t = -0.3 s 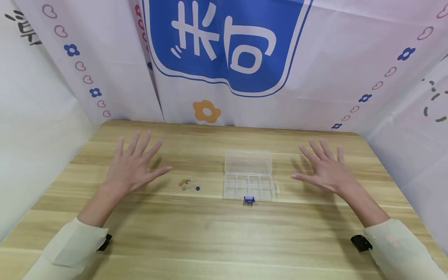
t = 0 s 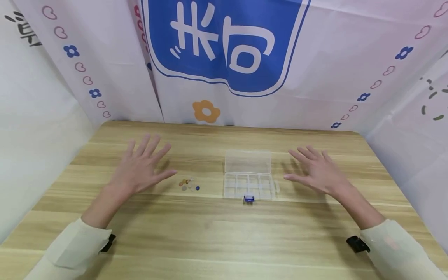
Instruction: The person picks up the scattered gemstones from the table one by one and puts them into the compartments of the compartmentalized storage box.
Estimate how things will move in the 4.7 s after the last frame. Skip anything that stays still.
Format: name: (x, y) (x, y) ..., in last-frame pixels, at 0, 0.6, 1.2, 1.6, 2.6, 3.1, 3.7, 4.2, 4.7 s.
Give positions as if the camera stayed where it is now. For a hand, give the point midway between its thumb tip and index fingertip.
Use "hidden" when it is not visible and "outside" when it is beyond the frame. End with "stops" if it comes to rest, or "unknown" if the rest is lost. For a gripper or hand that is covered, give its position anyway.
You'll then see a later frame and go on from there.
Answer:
clear gemstone: (192, 181) (192, 181) (192, 181) (192, 181) hidden hidden hidden hidden (212, 177)
left hand: (167, 158) (175, 164) (179, 168) (184, 168) (187, 176) (186, 179) (189, 177) (198, 177) (206, 178)
right hand: (281, 164) (265, 183) stops

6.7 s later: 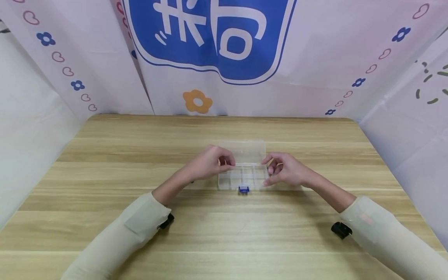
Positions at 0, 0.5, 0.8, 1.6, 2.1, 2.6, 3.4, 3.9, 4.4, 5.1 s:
clear gemstone: (234, 167) (245, 165) (250, 165) (259, 166) (259, 168) stops
left hand: (227, 169) (238, 166) (243, 166) (252, 166) (254, 166) (248, 167) (228, 172) (208, 173) (190, 179) (188, 183)

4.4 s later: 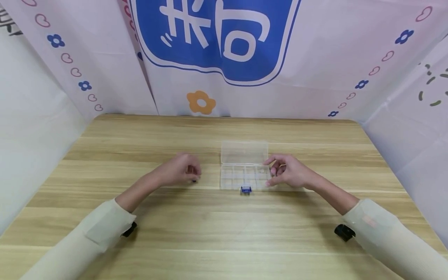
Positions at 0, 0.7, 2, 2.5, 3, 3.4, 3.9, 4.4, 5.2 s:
dark blue gemstone: (194, 181) (196, 180) (213, 174) (222, 172) (232, 169) (239, 167) (245, 167) (254, 171) (263, 176)
left hand: (193, 178) (191, 182) (207, 176) (216, 173) (226, 170) (232, 167) (240, 167) (248, 170) (257, 175)

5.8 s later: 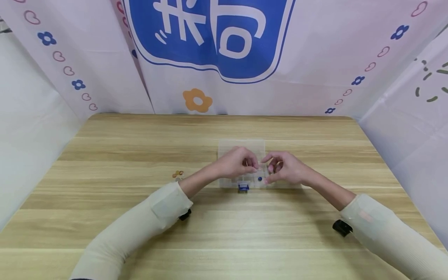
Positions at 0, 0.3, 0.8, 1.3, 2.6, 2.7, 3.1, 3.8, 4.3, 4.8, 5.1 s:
pale white gemstone: hidden hidden hidden hidden (183, 178) (183, 177) (185, 175) (193, 169) (200, 165) (207, 162) (213, 160)
left hand: (250, 171) (238, 172) (220, 171) (199, 169) (178, 177) (178, 177) (178, 175) (187, 171) (194, 165) (200, 163) (207, 160)

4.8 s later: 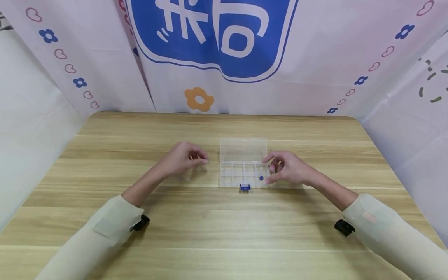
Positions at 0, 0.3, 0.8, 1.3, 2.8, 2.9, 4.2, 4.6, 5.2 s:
pale white gemstone: (208, 161) (214, 159) (224, 158) (231, 160) (252, 162) (252, 162) hidden hidden hidden
left hand: (201, 162) (208, 160) (217, 159) (224, 161) (245, 163) (245, 163) (212, 165) (195, 167) (179, 169)

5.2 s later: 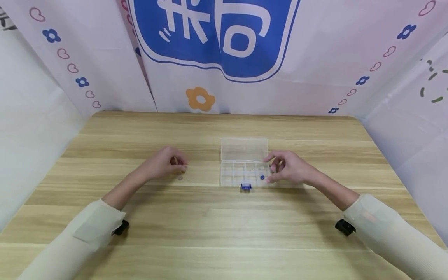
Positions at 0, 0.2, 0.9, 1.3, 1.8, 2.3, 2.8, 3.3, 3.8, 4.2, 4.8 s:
yellow gemstone: hidden hidden hidden (189, 166) (201, 164) (219, 164) (235, 167) (244, 170) (252, 173) (253, 180) (253, 180)
left hand: (181, 168) (178, 171) (178, 171) (183, 168) (195, 163) (213, 166) (229, 168) (238, 170) (246, 173) (246, 171) (223, 170)

